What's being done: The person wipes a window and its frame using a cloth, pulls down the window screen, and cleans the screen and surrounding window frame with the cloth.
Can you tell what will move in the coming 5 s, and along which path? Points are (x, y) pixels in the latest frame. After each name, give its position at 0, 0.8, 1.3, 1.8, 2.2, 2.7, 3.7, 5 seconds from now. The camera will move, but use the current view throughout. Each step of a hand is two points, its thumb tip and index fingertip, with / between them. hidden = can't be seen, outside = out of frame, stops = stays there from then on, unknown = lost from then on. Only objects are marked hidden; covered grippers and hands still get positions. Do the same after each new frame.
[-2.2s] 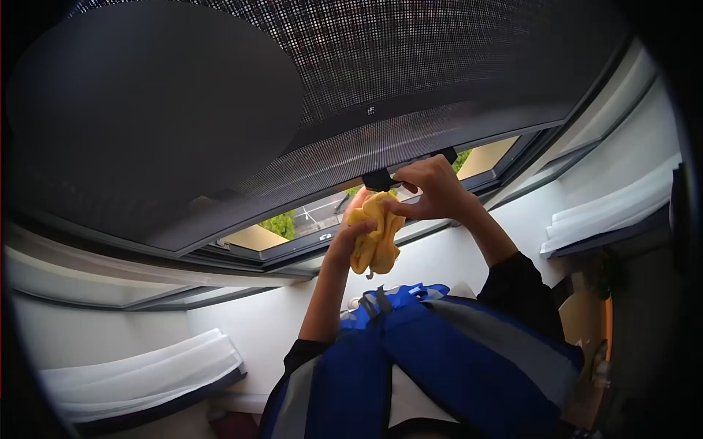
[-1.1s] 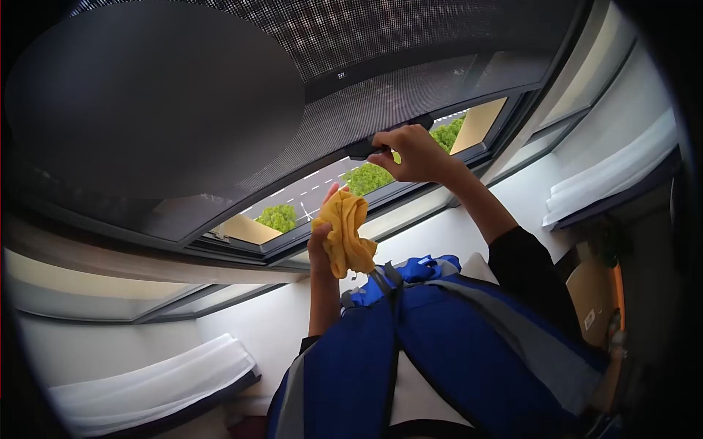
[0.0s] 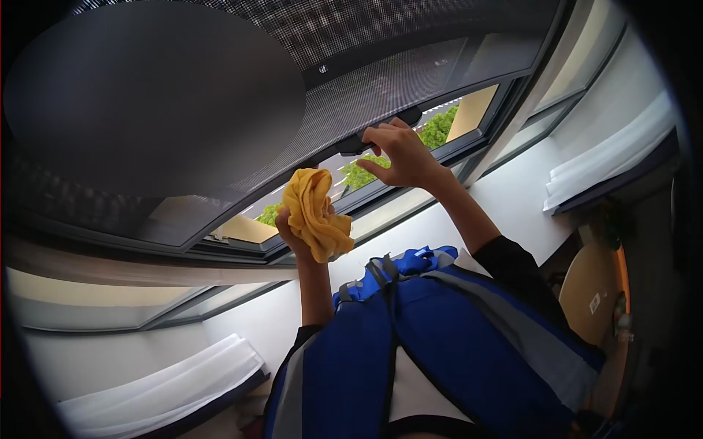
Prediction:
yellow cloth: (317, 214) (314, 214) (314, 214) (311, 214) (312, 214) (311, 215) (308, 214) (284, 211)
left hand: (276, 212)/(309, 187) (276, 209)/(310, 187) (275, 209)/(308, 185) (275, 206)/(307, 188) (276, 208)/(308, 187) (276, 207)/(305, 188) (278, 207)/(309, 182) (258, 193)/(298, 175)
right hand: (363, 161)/(371, 148) (359, 156)/(367, 157) (360, 154)/(359, 163) (360, 154)/(360, 148) (356, 155)/(363, 144) (359, 158)/(368, 143) (351, 158)/(366, 139) (363, 159)/(376, 144)

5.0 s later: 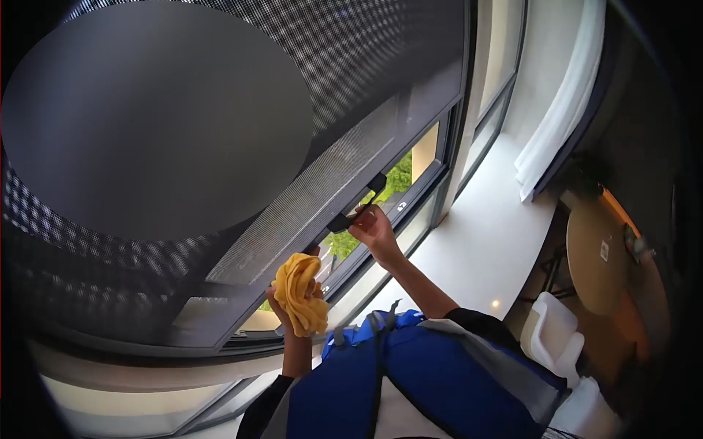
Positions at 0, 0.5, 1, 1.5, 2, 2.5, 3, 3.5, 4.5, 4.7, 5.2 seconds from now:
yellow cloth: (300, 293) (309, 300) (327, 289) hidden hidden hidden (329, 269) (330, 273) (340, 320) (336, 322) (321, 329)
sliding mesh window screen with handle: (313, 176) (306, 188) (315, 191) (371, 136) (361, 128) (362, 126) (303, 198) (309, 218) (327, 232) (328, 230) (329, 220)
left hand: (273, 284)/(301, 259) (279, 290)/(313, 265) (300, 274)/(331, 257) (352, 240)/(368, 232) (363, 233)/(376, 227) (360, 233)/(372, 226) (304, 255)/(339, 243) (306, 261)/(336, 247) (325, 304)/(342, 303) (319, 307)/(336, 304) (302, 317)/(317, 313)
right hand: (351, 229)/(357, 213) (350, 231)/(357, 217) (346, 234)/(355, 220) (342, 235)/(354, 216) (335, 221)/(349, 203) (332, 227)/(334, 211) (349, 245)/(354, 231) (368, 237)/(360, 230) (382, 260)/(380, 261) (372, 258)/(374, 259) (368, 262)/(368, 264)

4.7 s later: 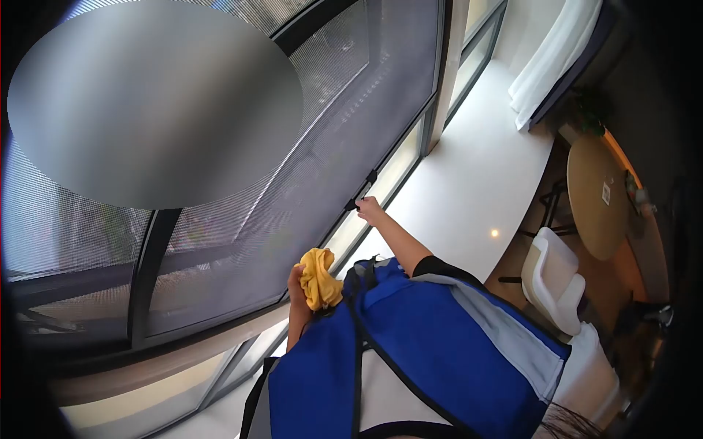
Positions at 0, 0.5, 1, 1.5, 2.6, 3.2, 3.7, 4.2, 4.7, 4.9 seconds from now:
yellow cloth: (320, 279) (306, 288) (306, 289) (305, 288) (301, 289) (298, 290) (291, 291) (278, 254) (264, 252) (285, 248)
sliding mesh window screen with handle: (302, 176) (294, 161) (287, 166) (286, 170) (271, 190) (277, 181) (193, 263) stops
left hand: (299, 265)/(317, 259) (284, 278)/(300, 270) (284, 279)/(298, 271) (285, 279)/(296, 268) (282, 281)/(291, 263) (278, 283)/(286, 264) (271, 284)/(277, 263) (292, 266)/(243, 227) (226, 263)/(232, 233) (259, 267)/(239, 223)
right hand: (356, 200)/(358, 200) (351, 204)/(352, 206) (349, 204)/(351, 206) (362, 200)/(356, 204) (357, 213)/(355, 206) (352, 205)/(352, 205) (340, 216)/(336, 221) (283, 233)/(269, 205) (294, 205)/(269, 179) (328, 219)/(294, 208)

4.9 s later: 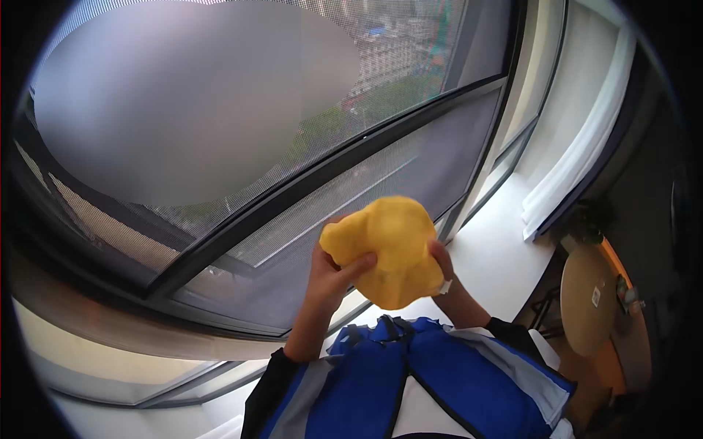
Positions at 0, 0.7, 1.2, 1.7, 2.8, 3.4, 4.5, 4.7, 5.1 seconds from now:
yellow cloth: (387, 249) (379, 144) (380, 141) (278, 207) (440, 104) (408, 175) (473, 170) (501, 123) (510, 75)
left hand: (367, 254)/(354, 216) (186, 295)/(168, 285) (178, 293)/(161, 285) (189, 296)/(164, 289) (179, 267)/(161, 249) (246, 201)/(242, 185) (254, 177)/(233, 190) (247, 179)/(218, 188) (342, 141)/(314, 137)
right hand: (430, 234)/(395, 224) (360, 161)/(368, 142) (367, 156)/(370, 138) (268, 224)/(261, 204) (432, 109)/(439, 96) (394, 178)/(404, 167) (483, 155)/(470, 157) (492, 110)/(491, 109) (493, 79)/(503, 68)

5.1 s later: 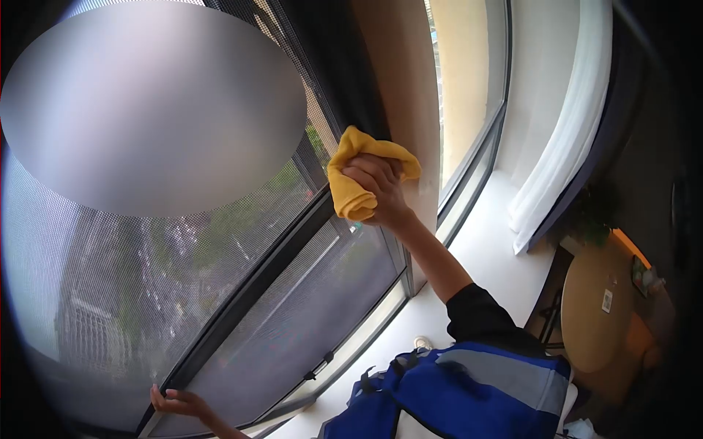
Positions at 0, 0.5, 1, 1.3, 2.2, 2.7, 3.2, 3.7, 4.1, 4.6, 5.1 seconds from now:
yellow cloth: (367, 172) (338, 171) (178, 2) hidden hidden hidden hidden hidden hidden hidden hidden
left hand: (166, 392)/(155, 388) (168, 393)/(161, 388) (170, 398)/(167, 393) (170, 405)/(166, 399) (135, 418)/(117, 417) (148, 412)/(128, 410) (147, 414)/(130, 416) (145, 416)/(129, 413) (164, 412)/(147, 407) (172, 412)/(156, 406) (174, 413)/(155, 407)
right hand: (336, 197)/(342, 173) (315, 215)/(312, 169) (166, 58)/(136, 11) unknown

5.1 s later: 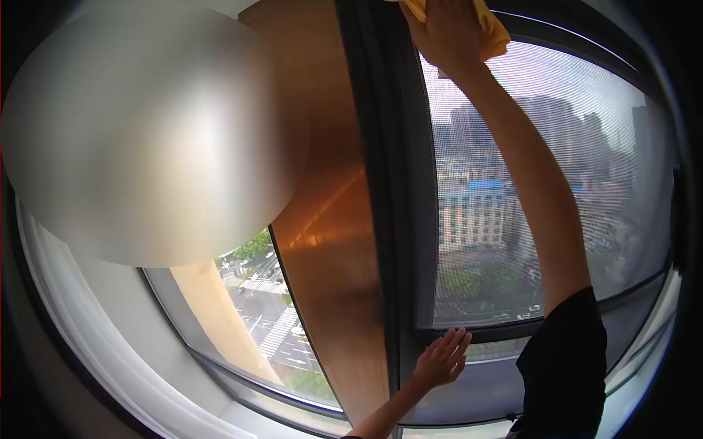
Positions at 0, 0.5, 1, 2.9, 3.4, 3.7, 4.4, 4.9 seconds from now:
yellow cloth: (467, 22) (533, 15) (451, 0) (670, 249) (581, 77) (472, 74) (630, 102) (546, 243)
left hand: (464, 356)/(469, 334) (460, 356)/(467, 336) (463, 356)/(466, 337) (483, 339)/(453, 317) (465, 338)/(459, 323) (457, 340)/(466, 323) (451, 342)/(466, 322) (449, 335)/(462, 322)
right hand: (397, 17)/outside outside outside (666, 242)/(669, 242) (533, 52)/(540, 45) (449, 85)/(443, 64) (610, 74)/(620, 75) (524, 244)/(524, 209)

